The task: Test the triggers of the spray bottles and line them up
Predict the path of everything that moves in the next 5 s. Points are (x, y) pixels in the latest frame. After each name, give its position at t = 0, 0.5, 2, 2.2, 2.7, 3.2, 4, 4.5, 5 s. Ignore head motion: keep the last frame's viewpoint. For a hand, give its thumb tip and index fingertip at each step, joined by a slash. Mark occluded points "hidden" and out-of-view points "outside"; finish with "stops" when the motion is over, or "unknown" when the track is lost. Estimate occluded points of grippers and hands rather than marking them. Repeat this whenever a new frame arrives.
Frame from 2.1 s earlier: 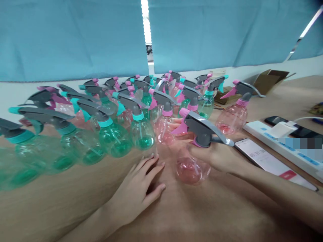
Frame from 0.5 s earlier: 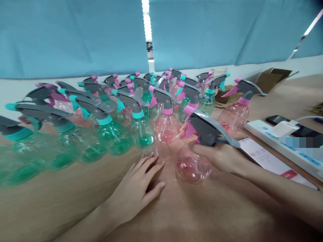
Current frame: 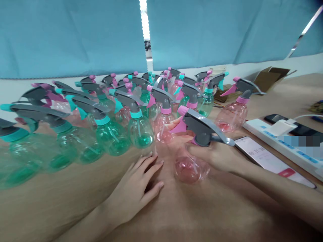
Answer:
pink spray bottle with grey trigger head: (196, 150) (196, 150) (195, 150) (195, 150) (196, 149) (196, 150) (194, 150) (199, 150) (225, 121)
left hand: (161, 182)/(164, 164) (161, 182)/(164, 164) (161, 183)/(164, 164) (161, 183)/(164, 163) (161, 183)/(164, 163) (161, 183)/(164, 164) (161, 183)/(164, 164) (165, 180)/(167, 163) (187, 179)/(190, 165)
right hand: (191, 147)/(201, 146) (188, 145)/(187, 141) (190, 146)/(203, 147) unknown

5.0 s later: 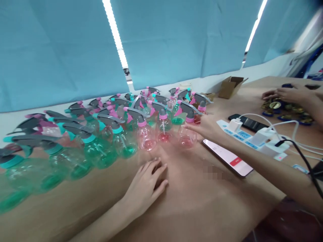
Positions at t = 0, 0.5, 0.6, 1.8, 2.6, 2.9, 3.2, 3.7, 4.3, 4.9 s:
pink spray bottle with grey trigger head: (189, 128) (182, 118) stops
pink spray bottle with grey trigger head: (201, 110) (201, 110) (201, 110) (199, 114) (152, 153) (138, 163) (137, 167) (145, 161) (137, 158) (143, 158)
left hand: (164, 180)/(167, 168) (167, 168)/(170, 159) (168, 167)/(171, 158) (183, 164)/(187, 157) (160, 171)/(147, 145) (149, 181)/(138, 153) (148, 187)/(141, 157) (147, 189)/(140, 162) (146, 186)/(143, 167) (145, 186)/(144, 168)
right hand: (183, 126)/(191, 125) (178, 117)/(185, 117) (178, 117)/(184, 117) (196, 109)/(198, 110) (145, 152)/(149, 146) (129, 169)/(135, 155) (122, 171)/(116, 149) (132, 154)/(123, 150) (129, 146)/(143, 149) (131, 154)/(127, 138)

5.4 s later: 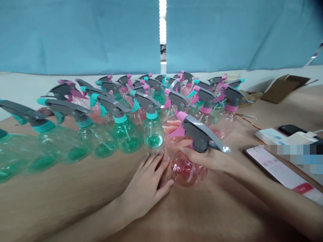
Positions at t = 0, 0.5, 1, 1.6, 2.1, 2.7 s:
right hand: (182, 149)/(167, 133) (180, 148)/(184, 148) (183, 152)/(177, 143) (184, 149)/(180, 151) unknown

